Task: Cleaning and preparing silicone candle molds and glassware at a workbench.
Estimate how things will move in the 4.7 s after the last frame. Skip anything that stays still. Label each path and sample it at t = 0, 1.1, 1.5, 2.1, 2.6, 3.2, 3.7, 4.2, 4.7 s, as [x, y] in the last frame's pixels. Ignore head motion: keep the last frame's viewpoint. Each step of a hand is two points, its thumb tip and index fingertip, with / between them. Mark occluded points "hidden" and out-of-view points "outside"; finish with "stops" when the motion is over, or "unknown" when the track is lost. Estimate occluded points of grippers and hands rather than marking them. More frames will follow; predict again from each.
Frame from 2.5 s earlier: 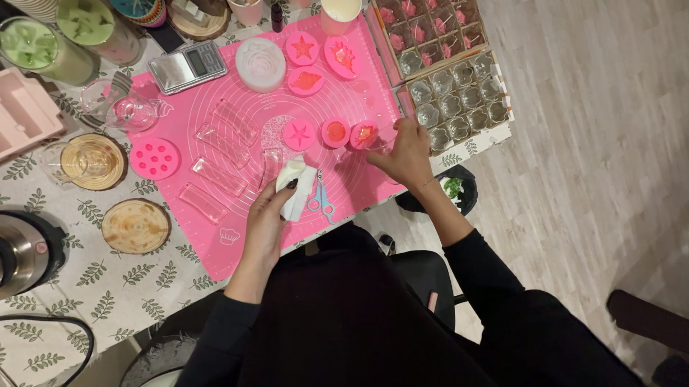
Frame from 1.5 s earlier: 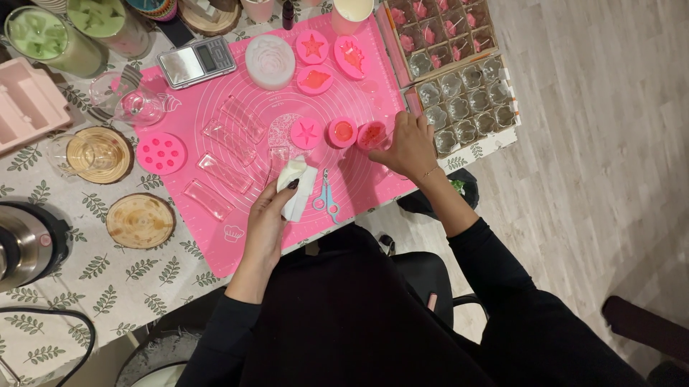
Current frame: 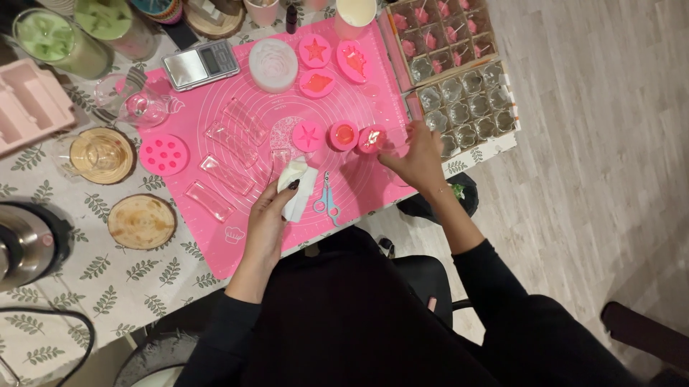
clear glass beaker: [396, 141] [420, 162] [401, 162] [337, 166] [306, 143] [309, 140] stops
stained white paper tissue: [296, 188] [297, 190] [271, 185] [236, 191] [222, 194] [230, 170] stops
left hand: [291, 189]/[295, 172] [292, 192]/[297, 178] [264, 188]/[265, 168] [226, 195]/[228, 179] [210, 198]/[215, 182] [219, 174]/[224, 157] stops
right hand: [382, 157]/[407, 128] [403, 174]/[437, 143] [387, 177]/[417, 142] [323, 180]/[354, 142] [294, 159]/[327, 133] [293, 153]/[324, 129] [293, 154]/[327, 131] [300, 153]/[331, 128] [301, 152]/[333, 129]

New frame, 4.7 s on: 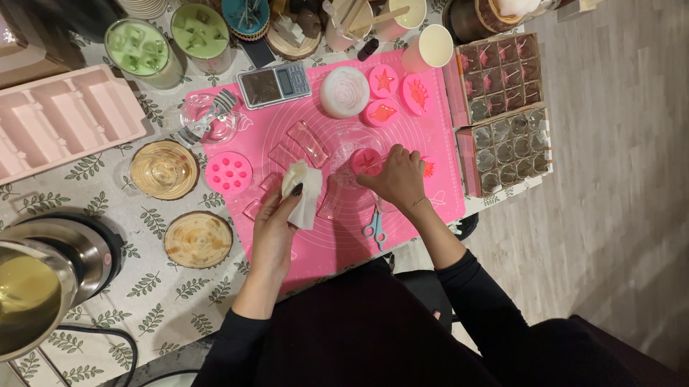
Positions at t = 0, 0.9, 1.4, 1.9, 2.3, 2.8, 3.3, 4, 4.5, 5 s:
clear glass beaker: [372, 167] [378, 173] [385, 175] [384, 172] [382, 183] [387, 186] [402, 206] [434, 253] [447, 263] [467, 256]
stained white paper tissue: [303, 192] [300, 194] [301, 202] [298, 209] [301, 213] [312, 222] [339, 204] [395, 227] [410, 234] [363, 245]
left hand: [295, 196]/[298, 182] [292, 199]/[295, 181] [291, 208]/[291, 187] [290, 215]/[291, 192] [294, 218]/[296, 199] [307, 225]/[308, 206] [335, 204]/[339, 190] [399, 231]/[396, 216] [413, 234]/[404, 225] [357, 248]/[347, 232]
right hand: [361, 180]/[393, 161] [362, 175]/[396, 155] [364, 168]/[392, 163] [364, 160]/[388, 162] [363, 179]/[395, 163] [366, 194]/[400, 169] [377, 212]/[410, 177] [406, 261]/[425, 220] [412, 262]/[442, 230] [430, 257]/[461, 217]

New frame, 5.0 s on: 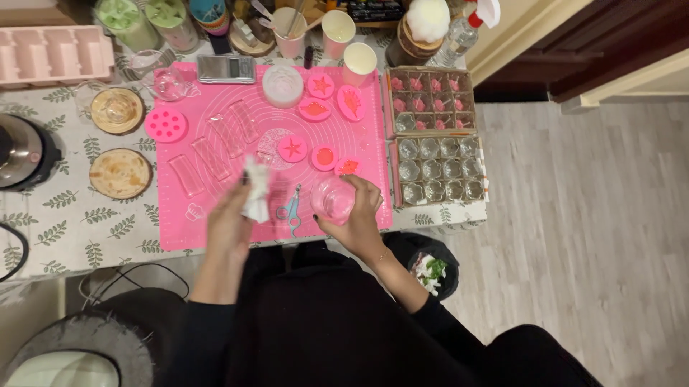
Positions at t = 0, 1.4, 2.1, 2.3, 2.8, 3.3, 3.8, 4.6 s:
clear glass beaker: [334, 200] [126, 149] [81, 142] stops
stained white paper tissue: [256, 190] [36, 162] [126, 176] [117, 168] [106, 152] [95, 148] [198, 142] [123, 156]
left hand: [242, 183]/[245, 176] outside/[30, 148] [70, 185]/[91, 178] [58, 175]/[86, 166] [75, 183]/[85, 155] [92, 174]/[96, 159] [128, 202]/[156, 196] [158, 201]/[185, 198]
right hand: [319, 217]/[347, 176] [136, 174]/[146, 125] [167, 172]/[164, 167] [152, 160]/[147, 158] [161, 153]/[153, 148] [103, 184]/[99, 156] [199, 147]/[205, 144] [136, 180]/[120, 153]

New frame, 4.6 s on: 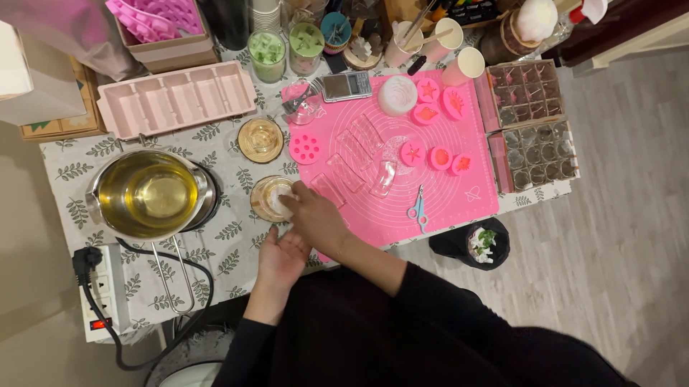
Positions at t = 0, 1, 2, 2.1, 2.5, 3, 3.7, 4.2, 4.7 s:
clear glass beaker: [276, 199] [305, 177] [366, 183] [368, 183] [376, 182] [363, 191] [345, 227] [338, 218] [334, 204]
stained white paper tissue: [281, 199] [316, 184] [387, 194] [393, 194] [402, 188] [378, 190] [357, 243] [345, 240] [368, 183]
left hand: [273, 228]/[299, 222] [259, 197]/[305, 187] [331, 170]/[360, 165] [340, 172]/[360, 169] [360, 189]/[347, 154] [279, 231]/[284, 217] [349, 205]/[351, 183] [356, 218]/[331, 180] [349, 218]/[319, 173]
right hand: [294, 220]/[281, 197] [332, 191]/[324, 189] [398, 203]/[385, 192] [402, 202]/[387, 191] [413, 181]/[413, 197] [381, 180]/[380, 188] [371, 232]/[361, 224] [368, 228]/[366, 224] [384, 178]/[374, 185]

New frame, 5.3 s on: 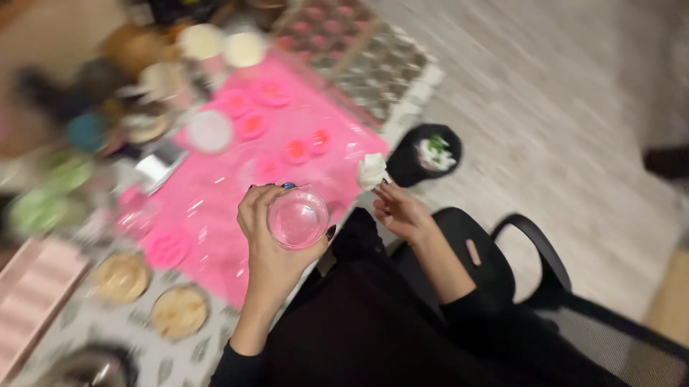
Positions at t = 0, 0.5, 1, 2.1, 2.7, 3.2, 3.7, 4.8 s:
clear glass beaker: [297, 218] [459, 157] [392, 142] outside outside outside outside [132, 319]
stained white paper tissue: [372, 171] [443, 173] [443, 156] stops
clean white paper tissue: hidden hidden hidden outside outside outside outside [133, 351]
left hand: [328, 234]/[284, 189] [471, 178]/[455, 129] [412, 156]/[377, 116] outside outside outside outside [227, 263]/[124, 287]
right hand: [384, 185]/[382, 183] [449, 180]/[440, 181] [426, 136]/[415, 137] outside outside outside outside [187, 287]/[139, 291]

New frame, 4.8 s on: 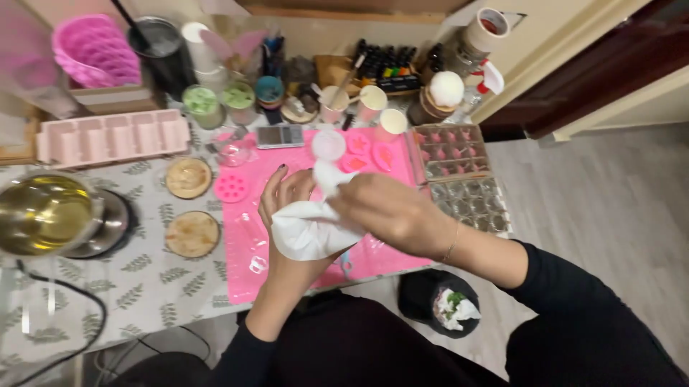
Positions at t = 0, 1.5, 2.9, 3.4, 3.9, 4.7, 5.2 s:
clear glass beaker: [301, 210] [355, 267] [365, 261] [372, 268] [390, 271] [379, 210] [377, 213]
clean white paper tissue: [312, 220] [359, 261] [361, 257] [363, 265] [374, 269] [374, 191] [371, 199]
left hand: [359, 228]/[333, 190] [369, 292]/[374, 230] [368, 293]/[377, 234] [375, 299]/[393, 236] [390, 306]/[412, 243] [410, 231]/[410, 204] [394, 242]/[403, 232]
right hand: [351, 217]/[339, 196] [384, 294]/[373, 279] [402, 309]/[382, 281] [392, 282]/[377, 260] [412, 272]/[389, 243] [394, 267]/[379, 249] [421, 219]/[380, 214]

